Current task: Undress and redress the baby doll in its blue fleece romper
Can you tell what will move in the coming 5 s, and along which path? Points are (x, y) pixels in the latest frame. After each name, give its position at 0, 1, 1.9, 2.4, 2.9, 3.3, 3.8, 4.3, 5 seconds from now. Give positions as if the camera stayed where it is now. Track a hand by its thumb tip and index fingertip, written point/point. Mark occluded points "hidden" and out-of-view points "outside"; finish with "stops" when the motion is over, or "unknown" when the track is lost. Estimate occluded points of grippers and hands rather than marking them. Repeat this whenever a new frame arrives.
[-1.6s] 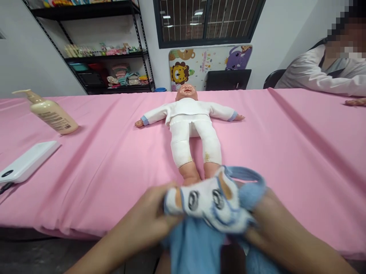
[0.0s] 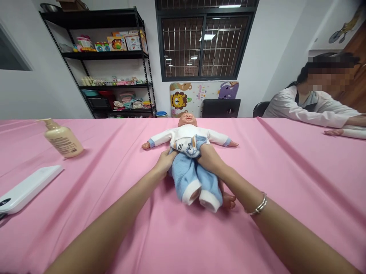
blue fleece romper: (193, 169) (203, 184) (205, 192) (214, 209) (213, 190) (213, 174) (211, 172) (208, 175) (203, 164)
baby doll: (189, 143) (195, 142) (195, 142) (197, 148) (196, 142) (198, 154) stops
left hand: (181, 149)/(182, 151) (213, 172)/(210, 134) (214, 170)/(211, 172) (213, 181)/(219, 191) (216, 162)/(221, 160) (207, 147)/(205, 142) (204, 148)/(210, 148) (209, 145)/(213, 143) (189, 158)/(185, 147)
right hand: (197, 157)/(189, 147) (211, 161)/(205, 154) (214, 169)/(217, 166) (214, 140)/(206, 146) (206, 152)/(205, 152) (213, 146)/(205, 151) (217, 155)/(216, 148) (213, 150)/(212, 154) (214, 150)/(208, 146)

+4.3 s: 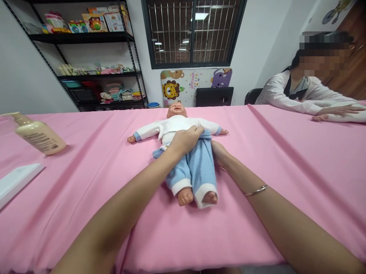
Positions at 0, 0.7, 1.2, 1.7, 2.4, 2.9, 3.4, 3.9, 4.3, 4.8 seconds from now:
blue fleece romper: (196, 164) (190, 154) (187, 152) (187, 151) (189, 155) (188, 157) (187, 159) (187, 160) (190, 160) (186, 170)
baby doll: (186, 141) (183, 142) (183, 138) (183, 138) (186, 145) (186, 148) (186, 150) (185, 152) (181, 153) (181, 153)
left hand: (196, 134)/(200, 132) (176, 149)/(173, 138) (172, 135)/(169, 138) (174, 137)/(175, 140) (171, 135)/(172, 133) (171, 139)/(171, 139) unknown
right hand: (200, 139)/(199, 143) (201, 139)/(196, 136) (202, 139)/(201, 140) (203, 137)/(198, 138) (205, 131)/(203, 132) (203, 136)/(200, 137) unknown

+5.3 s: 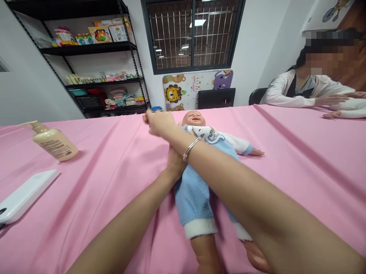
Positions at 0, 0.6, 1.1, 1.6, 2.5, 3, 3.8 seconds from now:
blue fleece romper: (197, 183) (202, 164) (194, 161) (200, 161) (211, 173) (211, 170) (213, 173)
baby doll: (203, 156) (201, 154) (193, 152) (197, 152) (199, 153) (197, 152) (205, 153)
left hand: (188, 143)/(187, 130) (176, 135)/(176, 129) (179, 134)/(173, 125) unknown
right hand: (154, 127)/(151, 119) (171, 130)/(182, 131) (170, 118)/(169, 115) (178, 122)/(184, 126) (224, 133)/(225, 130) (234, 146)/(243, 142) (231, 123)/(214, 123)

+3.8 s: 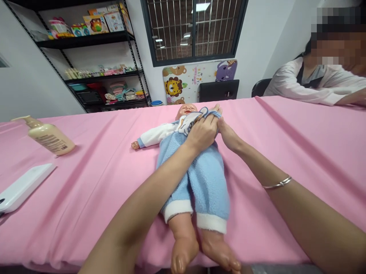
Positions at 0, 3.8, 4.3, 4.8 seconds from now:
blue fleece romper: (203, 167) (199, 164) (190, 157) (191, 155)
left hand: (214, 124)/(220, 111) (201, 120)/(202, 115) (167, 136)/(164, 146) (165, 140)/(165, 142)

